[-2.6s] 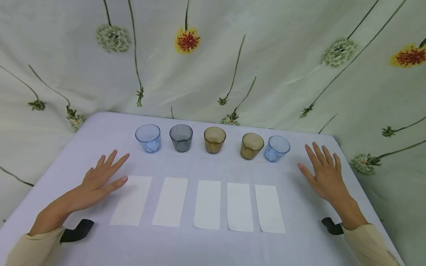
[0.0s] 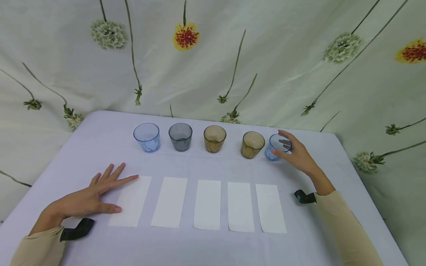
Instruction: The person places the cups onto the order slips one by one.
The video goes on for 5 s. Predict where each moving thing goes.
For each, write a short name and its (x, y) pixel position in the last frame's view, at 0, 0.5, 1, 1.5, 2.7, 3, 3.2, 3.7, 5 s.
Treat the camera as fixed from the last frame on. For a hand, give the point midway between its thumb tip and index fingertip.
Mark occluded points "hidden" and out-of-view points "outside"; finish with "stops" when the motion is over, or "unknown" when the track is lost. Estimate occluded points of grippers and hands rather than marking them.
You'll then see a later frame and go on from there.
blue translucent cup: (278, 147) (278, 146) (279, 148) (282, 153) (283, 174) (280, 181) (278, 185) (277, 194) (276, 198)
right hand: (267, 140) (266, 142) (268, 143) (270, 149) (270, 170) (266, 178) (264, 182) (262, 194) (261, 198)

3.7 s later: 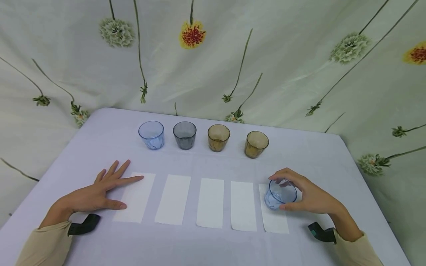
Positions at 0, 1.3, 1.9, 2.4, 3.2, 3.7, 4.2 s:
right hand: (266, 193) (265, 197) (265, 198) (266, 198) (266, 192) (273, 176) (272, 158)

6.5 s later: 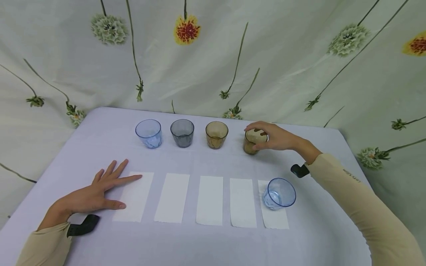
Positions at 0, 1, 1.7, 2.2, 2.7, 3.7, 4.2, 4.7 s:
amber translucent cup: (254, 141) (256, 142) (256, 143) (256, 148) (256, 156) (253, 167) (251, 174) (250, 181)
right hand: (241, 139) (242, 140) (242, 142) (242, 148) (242, 156) (238, 168) (237, 177) (236, 184)

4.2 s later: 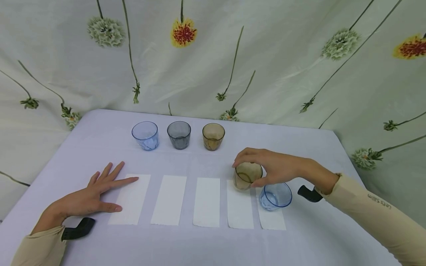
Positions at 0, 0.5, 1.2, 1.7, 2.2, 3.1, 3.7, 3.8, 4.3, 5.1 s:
amber translucent cup: (248, 175) (246, 182) (245, 189) stops
right hand: (233, 178) (232, 185) (232, 193) (233, 195) (233, 196) (233, 193) (240, 184) (242, 181) (259, 169) (280, 175)

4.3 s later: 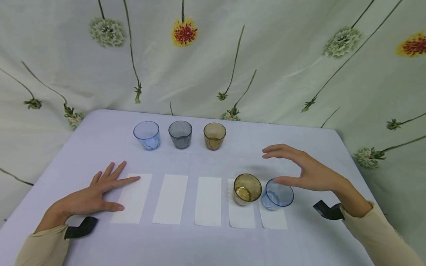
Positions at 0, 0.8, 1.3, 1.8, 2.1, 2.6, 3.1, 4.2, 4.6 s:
right hand: (261, 169) (281, 175) (283, 182) (279, 185) (278, 188) stops

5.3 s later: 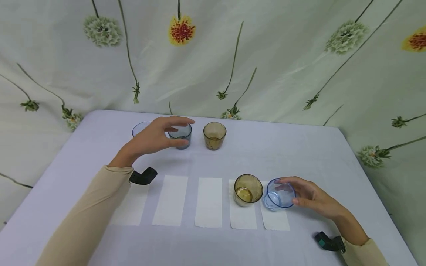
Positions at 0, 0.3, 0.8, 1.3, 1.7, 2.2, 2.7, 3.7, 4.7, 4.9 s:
amber translucent cup: (214, 136) (214, 136) (214, 136) (214, 136) (215, 136) (214, 136) (215, 136) (214, 138) (208, 145) (205, 149)
left hand: (183, 133) (193, 132) (204, 130) (210, 130) (212, 132) (213, 134) (213, 135) (214, 137) (210, 150) (207, 155)

